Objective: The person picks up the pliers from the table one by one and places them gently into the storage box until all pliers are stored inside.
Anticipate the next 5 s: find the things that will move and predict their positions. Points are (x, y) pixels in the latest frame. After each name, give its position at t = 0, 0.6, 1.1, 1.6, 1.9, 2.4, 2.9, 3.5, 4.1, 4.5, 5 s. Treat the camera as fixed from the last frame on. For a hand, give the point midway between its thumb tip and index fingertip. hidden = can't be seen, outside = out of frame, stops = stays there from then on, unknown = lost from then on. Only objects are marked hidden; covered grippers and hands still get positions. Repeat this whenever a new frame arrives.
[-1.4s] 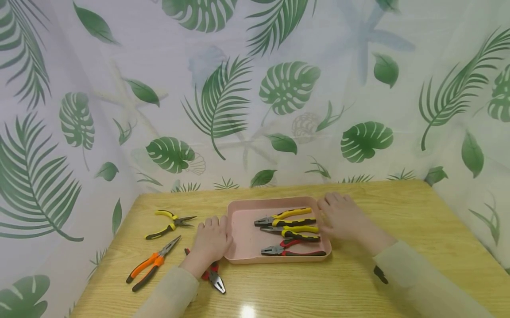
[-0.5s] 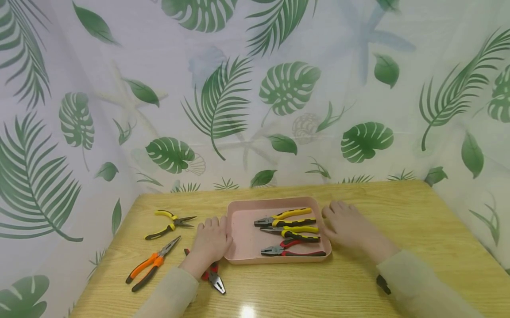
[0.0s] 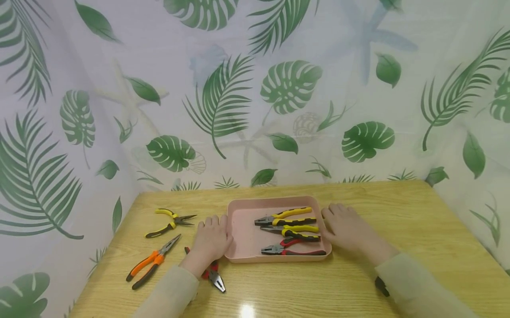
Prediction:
left hand: (237, 224) (238, 222) (237, 223) (237, 222) (237, 220) (230, 216) (222, 217) (213, 217) (206, 214) (201, 212) (196, 215)

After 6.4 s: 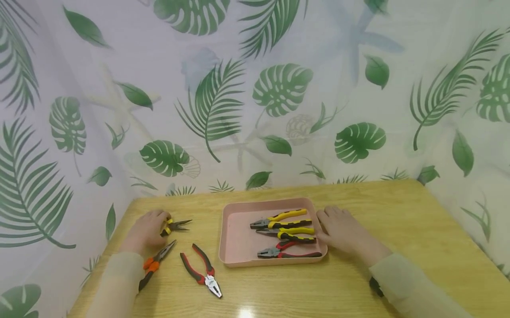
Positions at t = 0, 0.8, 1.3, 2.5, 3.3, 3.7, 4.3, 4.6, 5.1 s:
small yellow-and-black needle-nose pliers: (169, 227) (170, 229) (171, 230) (171, 225) (176, 210) (181, 208) (188, 212) (193, 211) (206, 215)
left hand: (182, 222) (182, 223) (182, 224) (186, 216) (194, 213) (200, 211) (207, 210) (211, 211) (220, 211)

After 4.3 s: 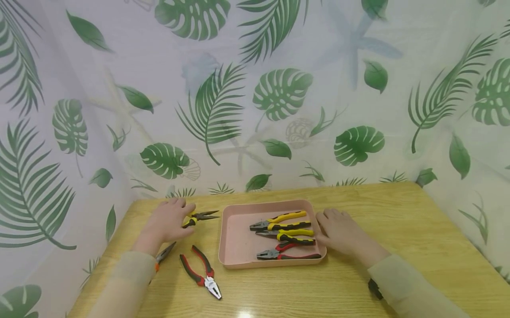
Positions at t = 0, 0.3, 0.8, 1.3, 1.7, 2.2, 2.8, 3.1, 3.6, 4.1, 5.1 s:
small yellow-and-black needle-nose pliers: (190, 219) (194, 219) (205, 218) (217, 221) (224, 223) (235, 225) (246, 231) (250, 234) (256, 235) (257, 241) (255, 243)
left hand: (207, 212) (210, 213) (219, 213) (227, 218) (238, 218) (245, 221) (255, 226) (257, 230) (263, 231) (267, 228) (263, 228)

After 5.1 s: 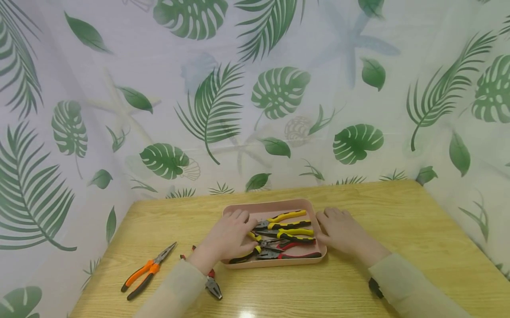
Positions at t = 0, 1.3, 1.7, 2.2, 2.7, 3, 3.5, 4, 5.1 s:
left hand: (264, 229) (248, 228) (243, 229) (237, 226) (230, 231) (227, 235) (222, 238) (217, 242) (210, 251)

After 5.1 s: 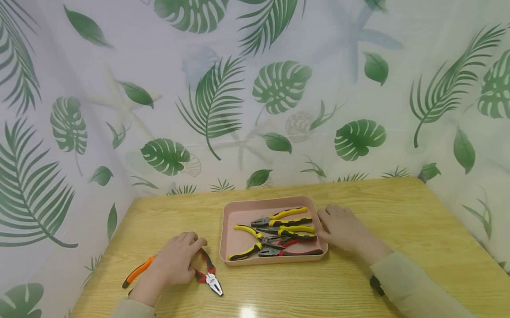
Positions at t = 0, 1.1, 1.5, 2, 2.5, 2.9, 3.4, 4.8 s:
red-and-black combination pliers with shiny jaws: (206, 273) (204, 272) (205, 270) (205, 271) (207, 271) (208, 272) (210, 270) (223, 250)
left hand: (211, 247) (213, 254) (213, 255) (213, 256) (214, 258) (216, 261) (213, 260) (226, 243)

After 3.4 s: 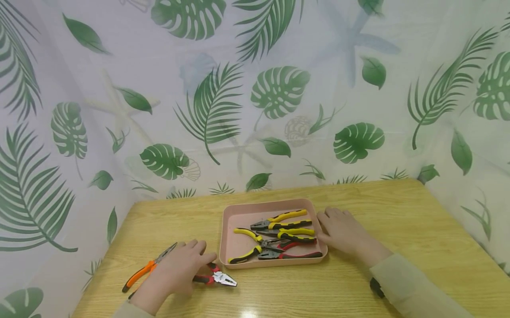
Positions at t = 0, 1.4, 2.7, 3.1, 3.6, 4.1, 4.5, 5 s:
red-and-black combination pliers with shiny jaws: (210, 275) (223, 255) (237, 243) (242, 239) (248, 237) (253, 235) (258, 233) (261, 233)
left hand: (214, 265) (226, 247) (241, 239) (246, 236) (253, 233) (260, 230) stops

